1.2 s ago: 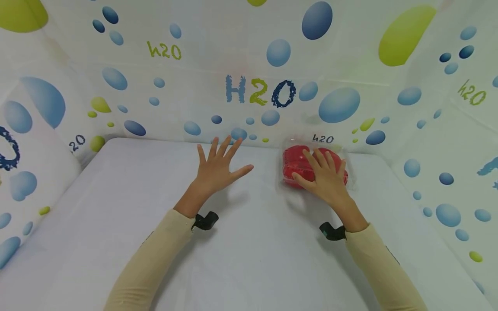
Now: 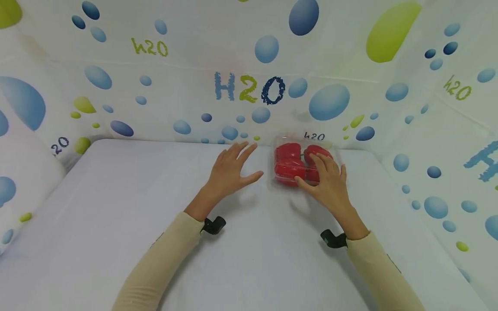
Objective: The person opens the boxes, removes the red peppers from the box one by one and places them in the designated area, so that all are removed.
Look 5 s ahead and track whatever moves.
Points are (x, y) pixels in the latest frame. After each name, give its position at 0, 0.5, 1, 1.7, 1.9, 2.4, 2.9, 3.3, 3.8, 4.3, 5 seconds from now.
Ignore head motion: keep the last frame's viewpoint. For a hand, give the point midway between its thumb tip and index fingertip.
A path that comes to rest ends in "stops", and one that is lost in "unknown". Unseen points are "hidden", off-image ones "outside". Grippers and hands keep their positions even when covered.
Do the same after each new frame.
left hand: (249, 159) (253, 164) (260, 167) (268, 169) (268, 169) (268, 169) (268, 169) stops
right hand: (295, 168) (297, 173) (298, 178) (298, 176) (298, 176) (299, 175) (300, 175) (300, 175) (303, 174) (310, 174) (320, 174)

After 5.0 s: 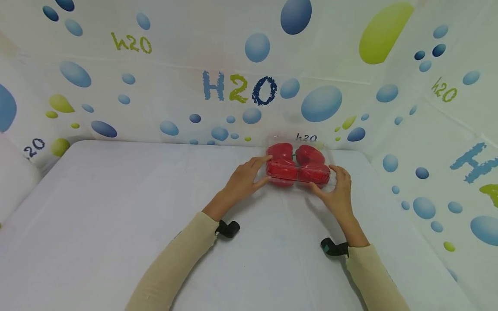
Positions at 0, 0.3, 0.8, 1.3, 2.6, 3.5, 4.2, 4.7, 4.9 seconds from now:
left hand: (262, 168) (261, 168) (262, 168) (261, 167) (257, 164) stops
right hand: (311, 176) (314, 174) (315, 172) (317, 173) (326, 177) (322, 175) stops

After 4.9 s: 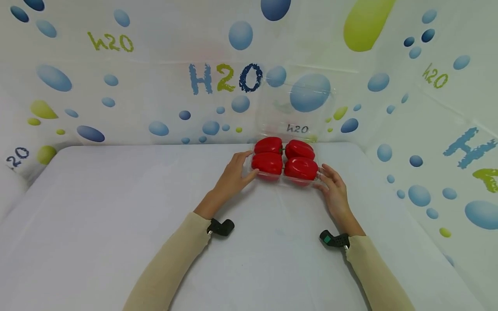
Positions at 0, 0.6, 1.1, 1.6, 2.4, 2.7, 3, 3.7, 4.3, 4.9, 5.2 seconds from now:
left hand: (246, 162) (249, 163) (257, 164) (259, 162) (263, 160) stops

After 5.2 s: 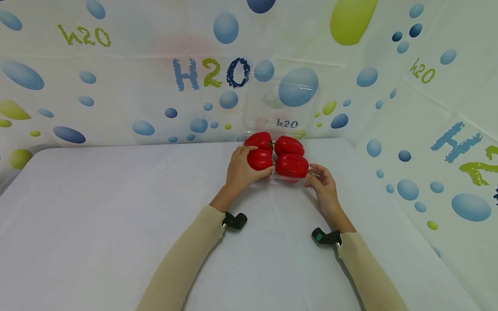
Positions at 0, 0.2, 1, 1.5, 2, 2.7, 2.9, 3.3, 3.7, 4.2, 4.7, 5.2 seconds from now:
red bell pepper: (259, 160) (259, 160) (258, 157) (259, 156) (259, 156) (259, 153) (259, 153) (261, 153) (262, 153) (264, 154) (267, 155) (274, 159)

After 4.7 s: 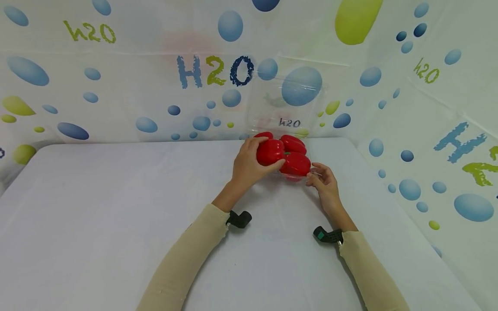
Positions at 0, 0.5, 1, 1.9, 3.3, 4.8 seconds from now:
red bell pepper: (270, 154) (277, 158) (285, 162) (294, 172) (304, 195) (305, 202)

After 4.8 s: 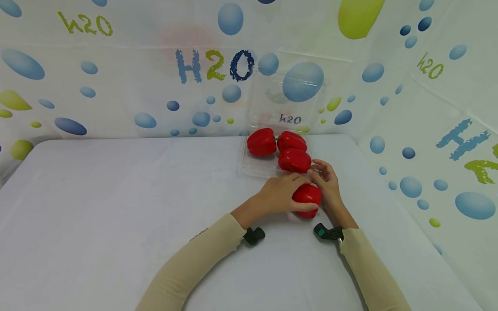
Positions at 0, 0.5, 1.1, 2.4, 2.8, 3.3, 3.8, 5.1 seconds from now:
left hand: (303, 195) (303, 193) (298, 184) (285, 166) (286, 163) (286, 161) stops

